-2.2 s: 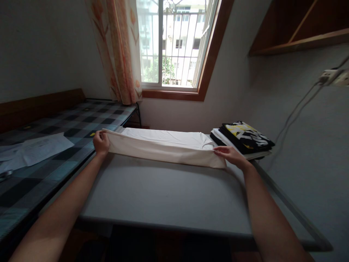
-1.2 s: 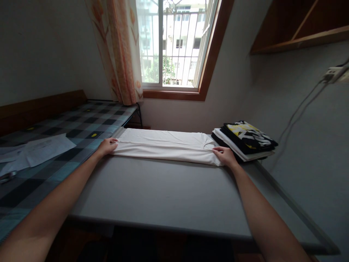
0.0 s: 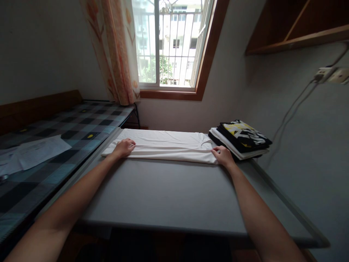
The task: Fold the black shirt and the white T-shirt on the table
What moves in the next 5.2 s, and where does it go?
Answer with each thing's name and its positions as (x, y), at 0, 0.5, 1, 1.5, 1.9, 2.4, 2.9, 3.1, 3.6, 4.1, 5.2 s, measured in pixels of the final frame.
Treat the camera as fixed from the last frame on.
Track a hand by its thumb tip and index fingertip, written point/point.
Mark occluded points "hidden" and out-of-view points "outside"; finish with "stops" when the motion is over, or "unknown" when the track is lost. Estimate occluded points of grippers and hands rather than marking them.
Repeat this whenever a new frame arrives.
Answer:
left hand: (135, 146)/(135, 146) (133, 145)/(134, 143) (139, 152)/(140, 146) (136, 149)/(136, 145) (114, 146)/(111, 142) (123, 145)/(122, 141) (137, 152)/(137, 145) (138, 152)/(137, 145) (150, 158)/(151, 149) (153, 154)/(154, 148) (131, 148)/(124, 141)
right hand: (212, 150)/(212, 151) (212, 149)/(212, 150) (211, 150)/(209, 149) (203, 154)/(201, 152) (211, 151)/(210, 149) (213, 152)/(212, 151) (213, 151)/(213, 151) (213, 150)/(213, 149) (191, 157)/(191, 149) (180, 153)/(179, 146) (201, 151)/(201, 146)

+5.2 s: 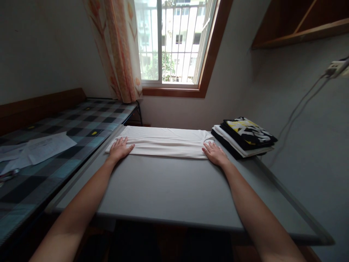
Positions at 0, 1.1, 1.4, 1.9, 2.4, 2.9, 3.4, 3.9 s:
white T-shirt: (166, 143) (166, 144) (165, 146) (164, 151) stops
left hand: (134, 145)/(127, 138) (143, 154)/(142, 144) unknown
right hand: (203, 148)/(204, 143) (192, 155)/(192, 148) unknown

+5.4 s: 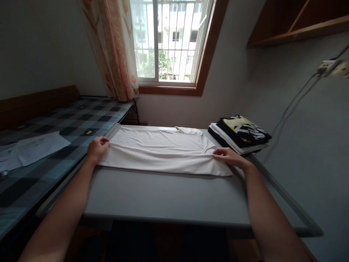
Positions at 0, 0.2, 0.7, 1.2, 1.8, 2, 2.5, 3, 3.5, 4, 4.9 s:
left hand: (108, 144)/(109, 142) (109, 146)/(111, 144) (110, 145)/(112, 144) (111, 148)/(110, 146) (110, 144)/(109, 144) (109, 143)/(109, 142) (121, 145)/(121, 140) (127, 148)/(127, 145) (126, 148)/(126, 144) (126, 148)/(126, 144) (147, 163)/(151, 151)
right hand: (212, 157)/(213, 158) (211, 158)/(212, 158) (179, 157)/(178, 155) (175, 156)/(178, 155) (178, 152)/(178, 153) (179, 152)/(178, 153) (178, 152)/(180, 154) (194, 154)/(200, 156) (210, 160)/(214, 159) (212, 157)/(213, 157) (193, 162)/(191, 152)

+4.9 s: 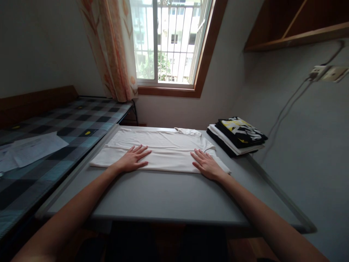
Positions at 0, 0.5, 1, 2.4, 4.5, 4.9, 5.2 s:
left hand: (148, 163)/(151, 152) (146, 159)/(149, 150) (140, 154)/(141, 147) stops
right hand: (193, 162)/(191, 153) (207, 155)/(204, 154) (192, 148)/(190, 145) (192, 134)/(193, 131) (189, 122)/(189, 123) (192, 140)/(195, 145) (184, 144)/(187, 146)

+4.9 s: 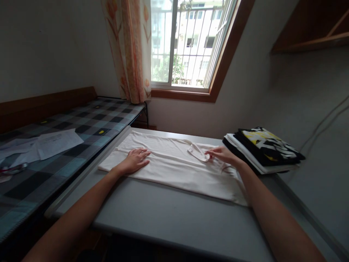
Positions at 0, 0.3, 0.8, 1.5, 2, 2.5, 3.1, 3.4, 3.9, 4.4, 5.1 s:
left hand: (149, 161)/(151, 153) (149, 161)/(151, 153) (150, 155)/(152, 151) (191, 143)/(190, 141) (194, 144)/(194, 142) (191, 145)/(194, 143) (203, 159)/(205, 156) (208, 162)/(209, 163) (202, 161)/(206, 161) (190, 151)/(194, 153) (197, 150)/(198, 150)
right hand: (207, 150)/(209, 156) (197, 153)/(200, 156) (215, 148)/(216, 144) (215, 149)/(213, 145) (213, 151)/(214, 144) (213, 152)/(216, 149) (213, 152)/(215, 149) (214, 151)/(216, 149) (217, 150)/(216, 150) (214, 152)/(215, 150) (214, 150)/(215, 149)

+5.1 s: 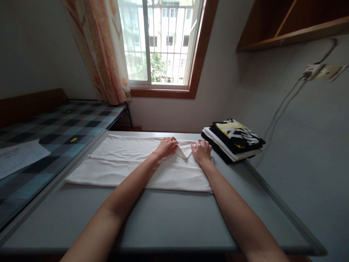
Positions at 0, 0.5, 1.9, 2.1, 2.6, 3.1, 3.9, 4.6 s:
white T-shirt: (149, 160) (149, 160) (150, 161) (151, 161) (151, 162) (148, 163) (147, 166) (147, 167)
left hand: (176, 146)/(178, 147) (175, 148)/(178, 144) (121, 140)/(121, 137) (121, 142)/(120, 138) (114, 143)/(116, 140) (103, 139)/(105, 139) (90, 156)/(92, 156) (85, 160)/(86, 159)
right hand: (192, 145)/(193, 143) (181, 149)/(182, 142) (185, 147)/(187, 140) (185, 147)/(187, 140) (185, 139)/(184, 137) (173, 139)/(171, 139) (180, 153)/(178, 153) (180, 157)/(178, 158)

